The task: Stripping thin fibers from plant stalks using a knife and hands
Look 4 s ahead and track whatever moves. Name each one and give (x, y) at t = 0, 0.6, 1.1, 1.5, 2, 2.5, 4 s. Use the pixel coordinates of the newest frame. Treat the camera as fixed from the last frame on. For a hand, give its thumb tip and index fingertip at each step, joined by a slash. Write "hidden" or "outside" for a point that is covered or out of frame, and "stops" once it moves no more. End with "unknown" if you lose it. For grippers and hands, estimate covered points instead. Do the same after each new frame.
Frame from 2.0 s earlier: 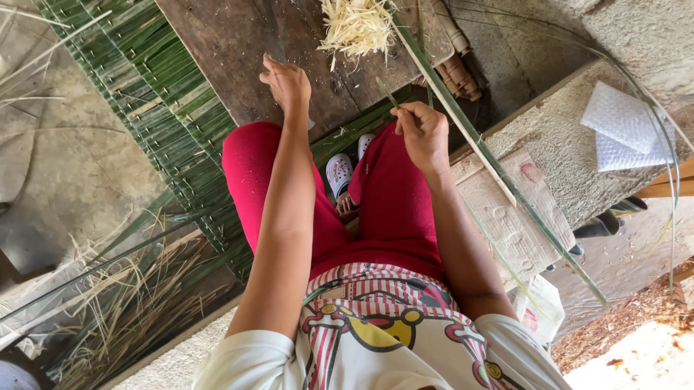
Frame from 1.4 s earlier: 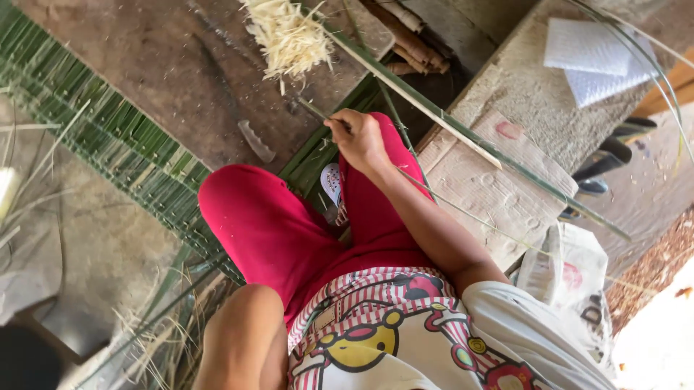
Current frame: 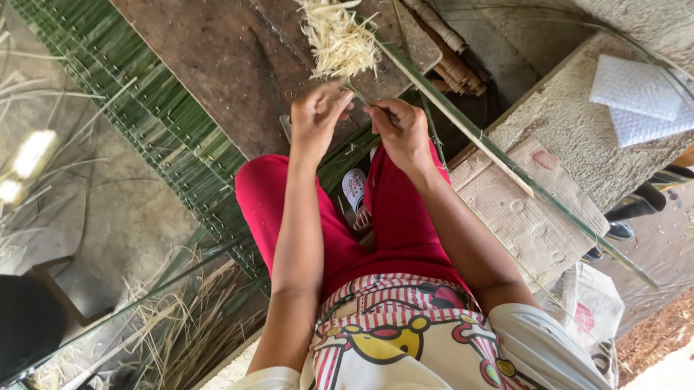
thin green plant strip with a split end: (453, 193) (459, 192) (462, 194) (469, 203) (470, 198) (467, 186) (443, 167)
left hand: (350, 95)/(349, 83) (363, 100)/(361, 93) (375, 110)/(375, 105) (384, 115)/(386, 109) (391, 118)/(394, 113) (395, 123)/(398, 121) (405, 132)/(405, 126)
right hand: (373, 110)/(366, 111) (374, 106)/(374, 113) (384, 101)/(382, 107) (394, 96)/(385, 101) (400, 95)/(388, 95) (403, 93)/(394, 92) (401, 75)/(395, 89)

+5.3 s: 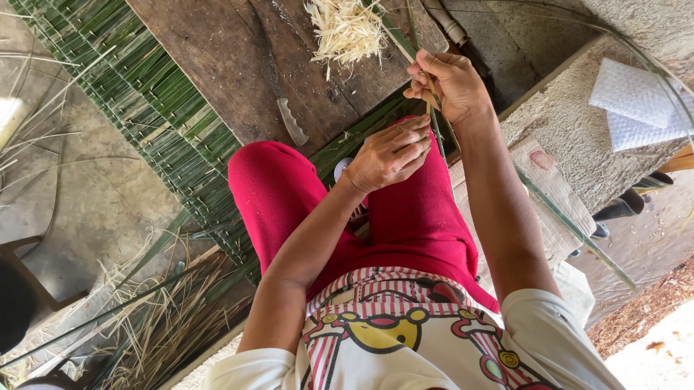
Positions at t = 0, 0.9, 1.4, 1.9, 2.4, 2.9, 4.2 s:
thin green plant strip with a split end: (451, 135) (466, 138) (451, 157) (439, 158) (390, 143) (392, 156) (411, 150)
left hand: (427, 147)/(428, 141) (433, 159)/(435, 156) (387, 103)/(381, 88) (388, 100)/(379, 100) (316, 64)/(310, 58) (337, 64)/(334, 55) (372, 113)/(369, 110)
right hand: (422, 54)/(417, 61) (448, 32)/(442, 39) (412, 45)/(405, 60) (390, 61)/(376, 65) (413, 172)/(408, 157) (422, 204)/(412, 198) (360, 48)/(357, 64)

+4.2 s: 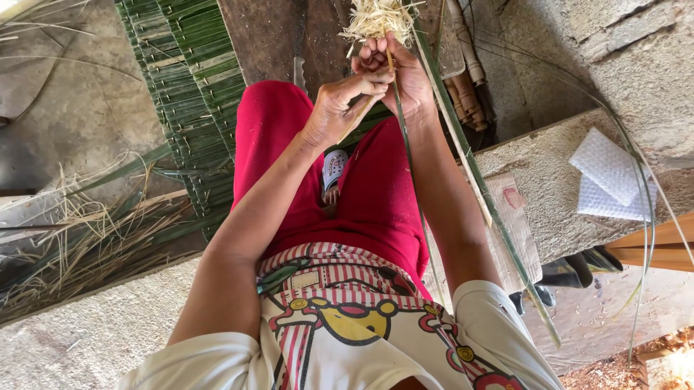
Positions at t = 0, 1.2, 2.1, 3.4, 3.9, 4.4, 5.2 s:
thin green plant strip with a split end: (407, 146) (416, 155) (425, 159) (420, 154) (407, 162) (397, 148) (407, 145)
left hand: (383, 98)/(381, 93) (390, 135)/(391, 129) (391, 157)/(395, 151) (381, 120)/(383, 110) (398, 126)/(403, 117) (372, 92)/(372, 81) (395, 102)/(388, 104)
right hand: (392, 32)/(384, 46) (409, 41)/(403, 49) (431, 37)/(427, 45) (424, 39)/(421, 48) (405, 47)/(392, 56) (394, 45)/(356, 58) (408, 38)/(405, 54)

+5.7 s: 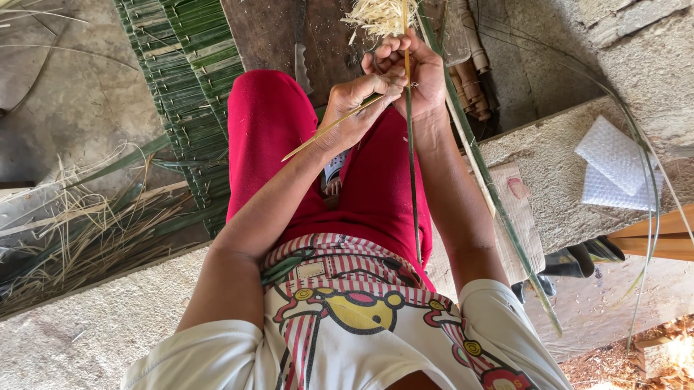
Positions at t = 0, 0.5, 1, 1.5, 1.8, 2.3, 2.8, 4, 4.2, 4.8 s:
thin green plant strip with a split end: (411, 141) (410, 144) (409, 144) (408, 143) (404, 139) (398, 143) (396, 144) (402, 147) stops
left hand: (399, 99)/(394, 98) (398, 101)/(392, 100) (399, 103)/(391, 103) (396, 101)/(392, 101) (387, 91)/(387, 89) (383, 91)/(383, 80) (386, 97)/(383, 90) (394, 108)/(392, 107) stops
right hand: (413, 29)/(410, 45) (414, 33)/(413, 47) (417, 37)/(414, 50) (414, 37)/(412, 52) (432, 45)/(384, 48) (391, 94)/(386, 95) (393, 95)/(393, 105) (396, 59)/(378, 82) (401, 57)/(392, 87) (401, 48)/(403, 85)

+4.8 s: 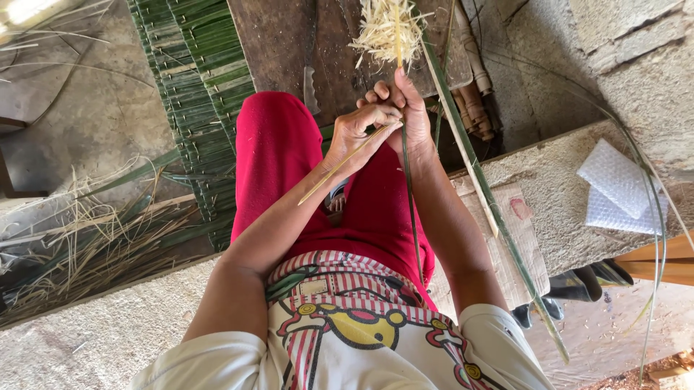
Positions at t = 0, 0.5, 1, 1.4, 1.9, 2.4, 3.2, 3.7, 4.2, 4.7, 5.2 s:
left hand: (396, 127)/(396, 124) (396, 127)/(396, 123) (398, 128)/(390, 128) (399, 132)/(387, 131) (397, 133)/(389, 133) (398, 136)/(389, 133) (399, 140)/(391, 136) (395, 126)/(390, 121) (398, 108)/(393, 98) (405, 122)/(399, 120) (404, 127)/(399, 125)
right hand: (406, 69)/(408, 103) (407, 68)/(407, 100) (412, 67)/(412, 101) (412, 68)/(414, 101) (414, 71)/(416, 100) (421, 71)/(424, 100) (432, 67)/(433, 96) (434, 65)/(430, 96) (415, 77)/(397, 87) (423, 67)/(420, 89) (427, 69)/(424, 93)

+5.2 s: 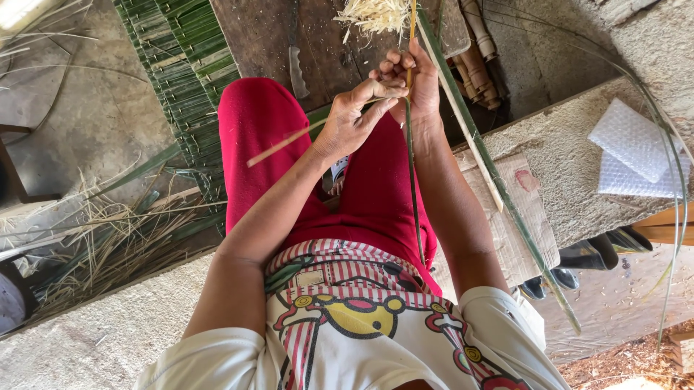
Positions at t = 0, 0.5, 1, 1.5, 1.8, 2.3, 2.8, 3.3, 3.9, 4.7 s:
thin green plant strip with a split end: (410, 141) (411, 144) (406, 145) (403, 146) (402, 145) (403, 133) (383, 120) (382, 117) (380, 117) (378, 123)
left hand: (395, 104)/(390, 102) (391, 100)/(390, 95) (384, 93)/(387, 84) (379, 84)/(383, 55) (385, 82)/(397, 67) (389, 69)/(399, 62) (364, 22)/(368, 30) (360, 29)/(367, 36) (358, 26)/(365, 30) (351, 16)/(357, 23)
right hand: (417, 39)/(415, 65) (423, 40)/(420, 62) (428, 52)/(422, 70) (423, 59)/(421, 75) (426, 57)/(415, 72) (403, 28)/(380, 46) (376, 10)/(374, 36) (375, 10)/(361, 30) (385, 5)/(375, 25) (399, 12)/(385, 25)

